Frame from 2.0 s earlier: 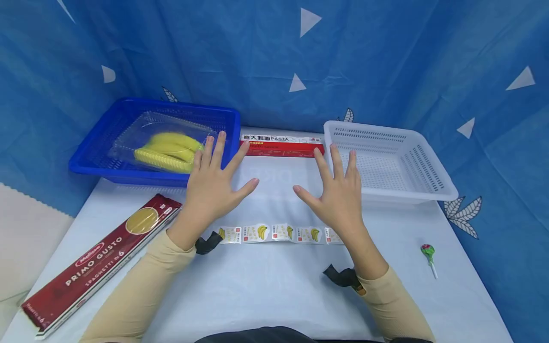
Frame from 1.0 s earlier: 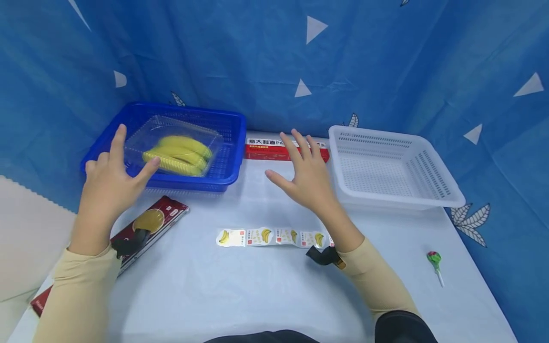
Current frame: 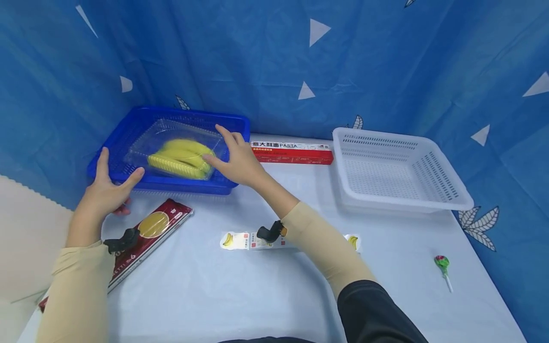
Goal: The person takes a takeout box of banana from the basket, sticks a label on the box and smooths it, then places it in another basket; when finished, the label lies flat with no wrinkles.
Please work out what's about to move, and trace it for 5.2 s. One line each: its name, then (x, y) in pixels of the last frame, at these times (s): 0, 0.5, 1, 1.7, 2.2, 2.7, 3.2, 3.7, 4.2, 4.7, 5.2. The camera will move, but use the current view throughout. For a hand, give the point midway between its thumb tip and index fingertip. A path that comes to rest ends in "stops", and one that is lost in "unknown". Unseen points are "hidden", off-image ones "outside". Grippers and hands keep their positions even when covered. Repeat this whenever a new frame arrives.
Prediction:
clear plastic box of bananas: (178, 152) (178, 152) (178, 152) (178, 152) (177, 151) (177, 151) (177, 151) (177, 151) (174, 146) (173, 138) (170, 131)
right hand: (206, 138) (189, 136) (193, 136) (198, 139) (197, 142) (197, 144) (198, 139) (198, 137) (196, 131) (197, 123) (202, 116)

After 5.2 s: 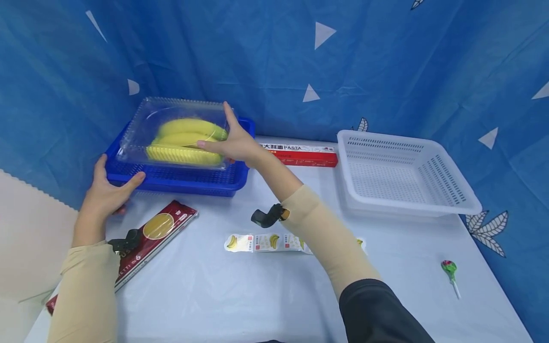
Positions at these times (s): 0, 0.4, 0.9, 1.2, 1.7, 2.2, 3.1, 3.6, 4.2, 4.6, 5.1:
clear plastic box of bananas: (176, 133) (185, 134) (214, 138) (227, 138) (246, 143) (271, 146) (289, 156) (294, 162) (296, 167) (296, 172) (297, 181)
left hand: (117, 164) (116, 164) (116, 164) (116, 163) (116, 164) (127, 161) (232, 149) (258, 158) (263, 166) (265, 171) (267, 180)
right hand: (207, 118) (221, 118) (252, 125) (267, 127) (286, 132) (312, 137) (331, 148) (335, 155) (336, 165) (336, 176) (334, 187)

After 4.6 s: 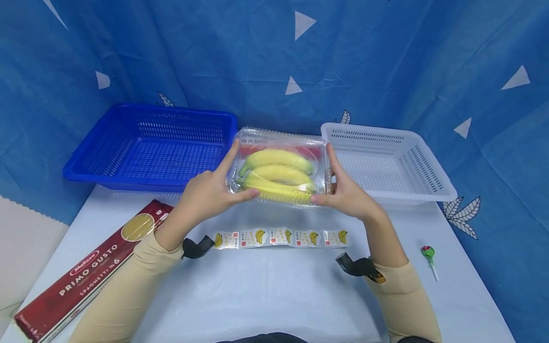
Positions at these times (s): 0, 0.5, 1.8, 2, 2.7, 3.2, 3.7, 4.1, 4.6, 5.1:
clear plastic box of bananas: (279, 167) (280, 176) (281, 191) (281, 192) (281, 185) (280, 180) (280, 178) (280, 176) stops
left hand: (247, 166) (249, 176) (253, 190) (253, 190) (254, 183) (255, 178) (255, 174) stops
right hand: (319, 170) (318, 180) (315, 195) (313, 194) (312, 187) (312, 183) (312, 179) (311, 176) unknown

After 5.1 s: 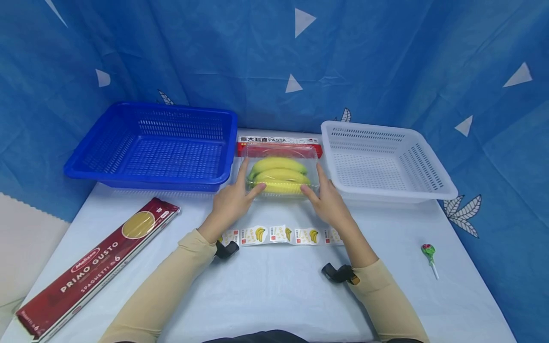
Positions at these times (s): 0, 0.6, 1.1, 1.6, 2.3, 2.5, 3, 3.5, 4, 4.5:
strip of banana labels: (280, 234) (280, 234) (280, 234) (280, 234) (280, 234) (280, 235) (281, 235) (284, 220) (293, 212) (290, 214)
banana label sticker: (230, 236) (230, 236) (230, 236) (230, 236) (230, 236) (230, 236) (231, 236) (243, 219) (252, 206) (252, 205)
left hand: (254, 169) (254, 169) (254, 169) (252, 180) (232, 205) (232, 210) (225, 217) (240, 212) (250, 206) (251, 204)
right hand: (310, 173) (310, 174) (311, 174) (298, 195) (246, 228) (240, 229) (237, 231) (255, 217) (264, 211) (259, 212)

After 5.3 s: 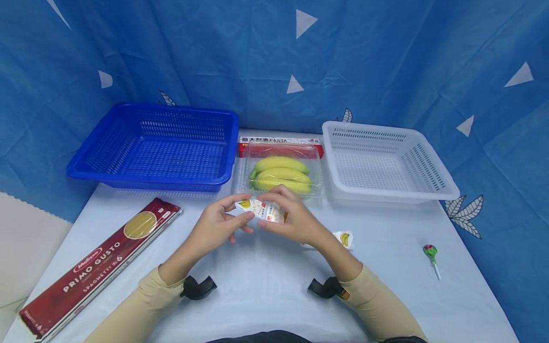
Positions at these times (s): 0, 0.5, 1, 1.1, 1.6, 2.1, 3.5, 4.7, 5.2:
strip of banana labels: (286, 218) (286, 219) (286, 223) (286, 224) (286, 226) (285, 229) (287, 237) (296, 246) (299, 247)
banana label sticker: (251, 206) (251, 209) (251, 214) (251, 215) (252, 219) (251, 222) (252, 229) stops
left hand: (252, 206) (250, 209) (248, 214) (248, 215) (246, 216) (242, 221) (243, 235) (245, 241) (246, 235)
right hand: (256, 213) (255, 215) (255, 221) (254, 222) (254, 227) (253, 229) (250, 239) (251, 232) (250, 229)

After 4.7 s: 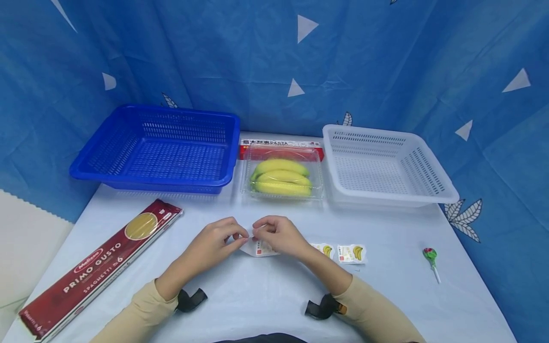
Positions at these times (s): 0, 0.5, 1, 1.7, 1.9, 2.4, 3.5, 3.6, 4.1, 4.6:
banana label sticker: (250, 232) (249, 230) (249, 230) (247, 229) (246, 230) (249, 224) (274, 191) (275, 187) (280, 174) (283, 167)
left hand: (245, 242) (247, 236) (246, 235) (242, 237) (240, 237) (243, 228) (265, 193) (266, 189) (270, 177) (273, 169)
right hand: (251, 233) (250, 230) (251, 229) (249, 228) (248, 229) (253, 224) (279, 188) (280, 185) (286, 171) (288, 164)

